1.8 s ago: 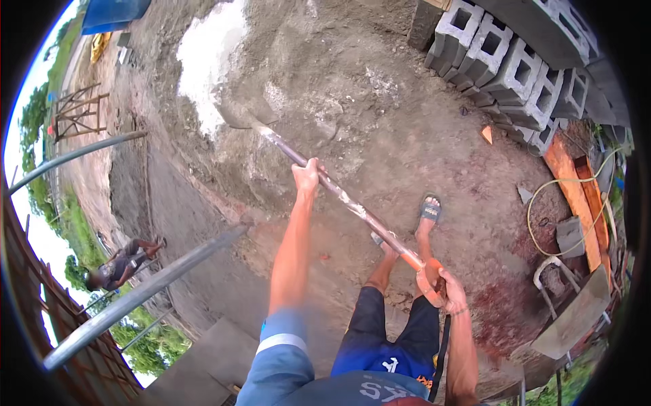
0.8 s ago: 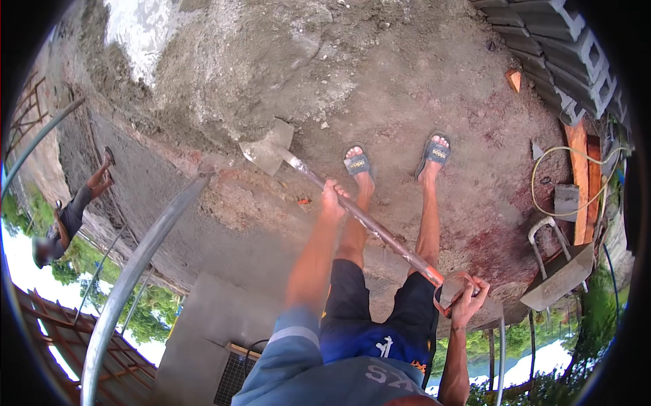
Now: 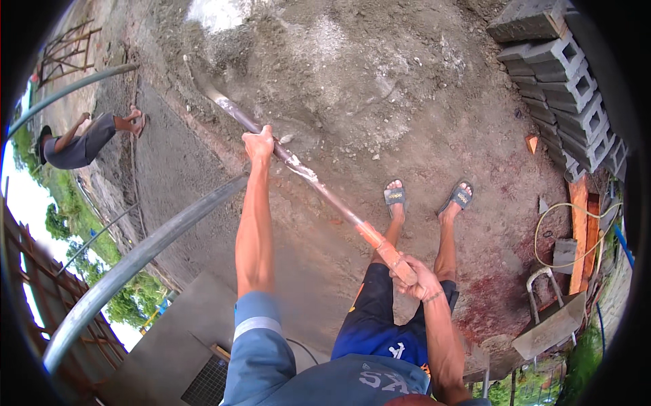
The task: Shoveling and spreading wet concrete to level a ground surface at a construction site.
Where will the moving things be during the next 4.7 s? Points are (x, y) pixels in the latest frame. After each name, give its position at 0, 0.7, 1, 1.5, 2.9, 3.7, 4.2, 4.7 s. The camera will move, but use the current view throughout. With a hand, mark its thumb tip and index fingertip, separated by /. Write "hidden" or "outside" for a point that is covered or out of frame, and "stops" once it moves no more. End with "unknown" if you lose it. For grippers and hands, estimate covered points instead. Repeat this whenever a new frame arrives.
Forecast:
metal shovel with orange D-grip: (310, 179) (456, 238) (458, 229) (379, 199) (441, 227) (352, 122) (444, 179) (473, 240)
left hand: (269, 129)/(255, 139) (467, 234)/(465, 239) (462, 214)/(461, 220) (372, 172)/(370, 176) (447, 213)/(445, 219) (296, 45)/(310, 51) (441, 138)/(436, 147) (483, 236)/(480, 239)
right hand: (403, 258)/(396, 264) (526, 351)/(521, 349) (524, 343)/(519, 342) (475, 305)/(468, 310) (475, 348)/(471, 353) (413, 277)/(427, 288) (487, 309)/(483, 313) (480, 368)/(478, 368)

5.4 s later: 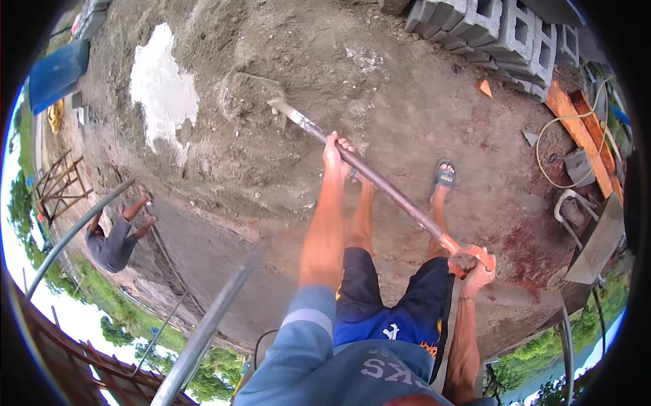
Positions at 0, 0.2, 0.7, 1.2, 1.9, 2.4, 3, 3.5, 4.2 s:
metal shovel with orange D-grip: (366, 172) (288, 183) (434, 188) (469, 193) (316, 172) (380, 210) (402, 239) (354, 240) (307, 251)
left hand: (343, 136)/(345, 142) (217, 134)/(227, 135) (427, 163)/(423, 168) (466, 169)/(466, 173) (265, 123)/(275, 124) (334, 175)/(341, 183) (393, 219)/(395, 225) (346, 221)/(349, 225) (278, 237)/(275, 234)
right hand: (486, 257)/(480, 264) (393, 267)/(409, 272) (511, 289)/(507, 295) (514, 307)/(510, 312) (415, 278)/(427, 283) (511, 265)/(510, 268) (504, 296)/(499, 303) (453, 300)/(448, 302) (434, 270)/(431, 272)

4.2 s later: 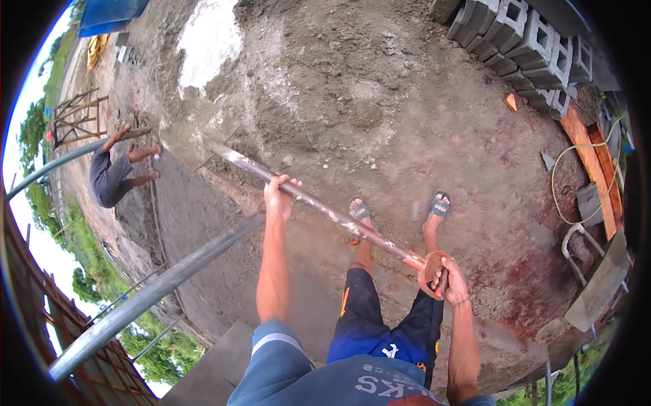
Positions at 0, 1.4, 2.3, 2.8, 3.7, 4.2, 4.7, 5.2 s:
metal shovel with orange D-grip: (310, 201) (294, 179) (399, 252) (346, 217) (272, 184) (384, 251) (310, 222) (268, 184)
left hand: (283, 178)/(280, 176) (270, 150)/(272, 153) (397, 236)/(399, 242) (339, 199)/(340, 203) (255, 167)/(254, 170) (380, 242)/(383, 245) (293, 206)/(295, 210) (249, 162)/(251, 167)
right hand: (446, 258)/(441, 261) (395, 228)/(396, 229) (511, 318)/(507, 323) (447, 286)/(444, 288) (386, 230)/(383, 228) (508, 291)/(509, 294) (395, 256)/(397, 257) (364, 236)/(362, 238)

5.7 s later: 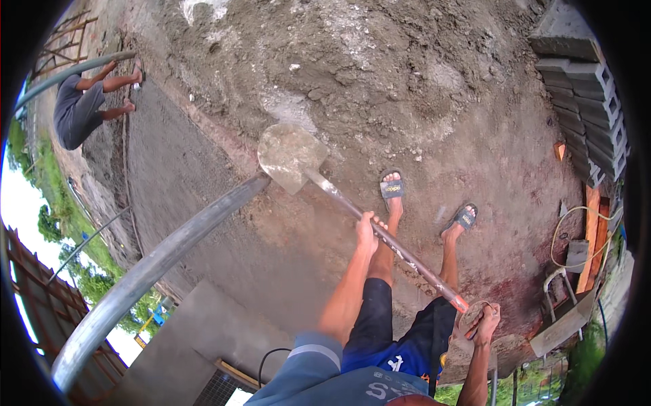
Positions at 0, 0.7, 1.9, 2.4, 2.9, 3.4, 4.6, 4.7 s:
metal shovel with orange D-grip: (376, 228) (358, 212) (537, 323) (578, 359) (546, 356) outside (171, 331) (165, 329)
left hand: (372, 213)/(372, 216) (336, 181)/(338, 186) (519, 251)/(522, 246) (343, 260)/(353, 261) (366, 300)/(372, 300) (332, 306)/(346, 303) (289, 341)/(292, 340) (254, 335)/(257, 334)
right hand: (487, 305)/(488, 308) (450, 286)/(452, 286) unknown

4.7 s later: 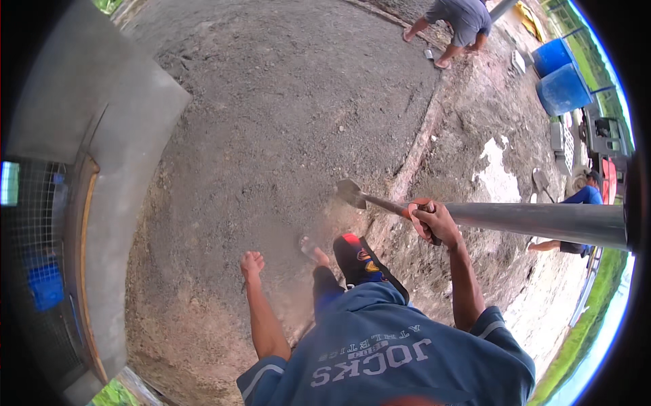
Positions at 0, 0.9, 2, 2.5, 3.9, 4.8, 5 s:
metal shovel with orange D-grip: (389, 206) (413, 134) (414, 115) (395, 127) (443, 122) (417, 116) (420, 114)
left hand: (248, 253)/(254, 256) (222, 115)/(224, 121) (419, 115)/(416, 114) (399, 135)/(395, 133) (452, 129)/(449, 127) (421, 125)/(418, 122) (425, 123)/(423, 120)
right hand: (416, 213)/(416, 217) (414, 139)/(417, 145) (373, 160)/(367, 156) (353, 122)/(354, 113) (370, 118)/(368, 113) (368, 104)/(370, 102) (366, 101)/(365, 101)

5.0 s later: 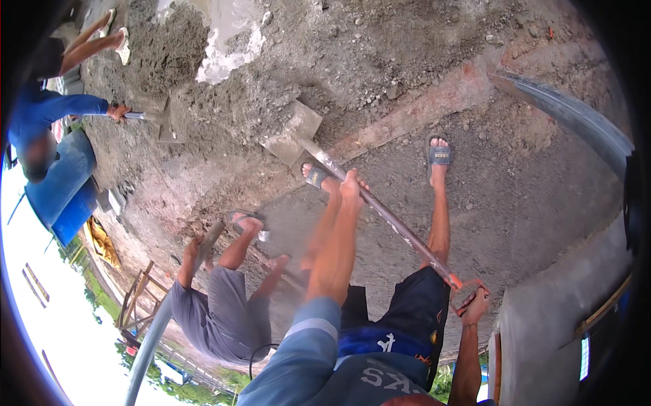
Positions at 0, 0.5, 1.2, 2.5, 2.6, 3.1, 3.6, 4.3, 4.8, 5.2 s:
metal shovel with orange D-grip: (370, 199) (329, 160) (495, 199) (487, 134) (479, 174) (433, 198) (409, 128) (447, 190) (395, 194) (366, 142)
left hand: (354, 170)/(356, 175) (298, 129)/(292, 133) (501, 179)/(498, 186) (497, 119)/(493, 120) (491, 173)/(488, 175) (432, 181)/(432, 186) (411, 109)/(410, 112) (452, 174)/(450, 180) (393, 174)/(392, 179) (371, 123)/(369, 133)
right hand: (482, 288)/(478, 286) (464, 248)/(458, 253) (516, 340)/(507, 349) (502, 305)/(495, 311) (499, 327)/(493, 334) (483, 319)/(476, 325) (474, 296)/(468, 302) (497, 330)/(491, 339) (477, 312)/(470, 318) (456, 294)/(449, 306)

